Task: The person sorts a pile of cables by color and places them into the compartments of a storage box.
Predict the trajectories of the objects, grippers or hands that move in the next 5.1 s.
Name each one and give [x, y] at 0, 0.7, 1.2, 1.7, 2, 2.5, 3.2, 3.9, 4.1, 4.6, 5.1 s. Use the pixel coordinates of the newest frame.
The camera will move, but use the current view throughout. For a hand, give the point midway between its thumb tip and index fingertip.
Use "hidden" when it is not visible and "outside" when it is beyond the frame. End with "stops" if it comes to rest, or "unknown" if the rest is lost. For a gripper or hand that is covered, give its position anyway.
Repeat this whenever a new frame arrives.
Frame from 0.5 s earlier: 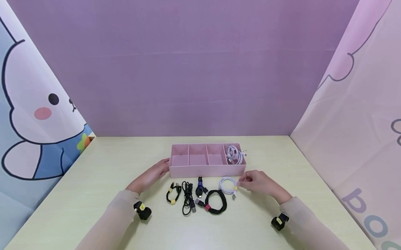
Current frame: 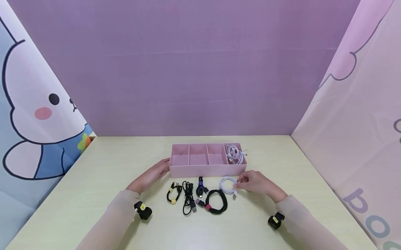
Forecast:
coiled white cable with yellow tie: [229, 185] [228, 186] [232, 188] [232, 187] [233, 185] [233, 182] [234, 180] [235, 175] [235, 174] [236, 169] [236, 164]
right hand: [235, 186] [235, 188] [237, 185] [236, 184] [236, 182] [237, 179] [238, 174] [240, 170] [240, 170] [241, 166] [241, 160]

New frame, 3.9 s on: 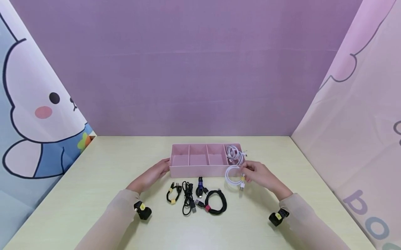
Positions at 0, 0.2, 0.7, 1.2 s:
coiled white cable with yellow tie: [235, 176] [235, 175] [236, 170] [236, 164]
right hand: [240, 171] [240, 170] [241, 166] [241, 161]

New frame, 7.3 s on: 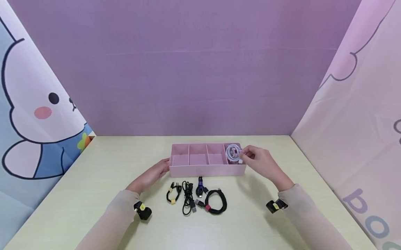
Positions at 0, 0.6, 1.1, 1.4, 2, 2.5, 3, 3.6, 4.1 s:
right hand: [239, 156] [234, 167] [230, 175] [228, 182] [224, 193] [224, 200] [224, 203] [225, 205] [225, 197]

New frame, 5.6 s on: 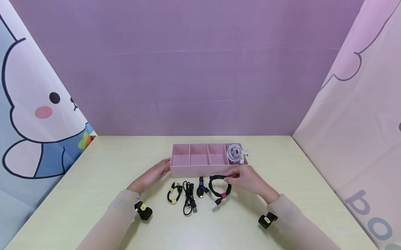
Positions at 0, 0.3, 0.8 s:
coiled black cable with red tie: [220, 186] [219, 182] [218, 176]
right hand: [223, 180] [223, 176] [222, 169]

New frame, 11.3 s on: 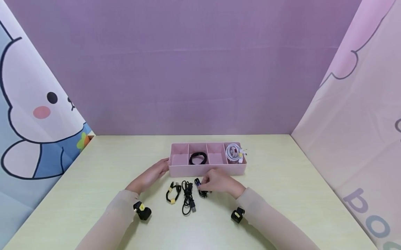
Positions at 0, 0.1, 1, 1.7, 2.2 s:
bundled black cable with blue tie: [200, 187] [201, 187] [200, 186] [200, 181] [199, 178]
right hand: [200, 190] [200, 190] [198, 189] [198, 182] [197, 179]

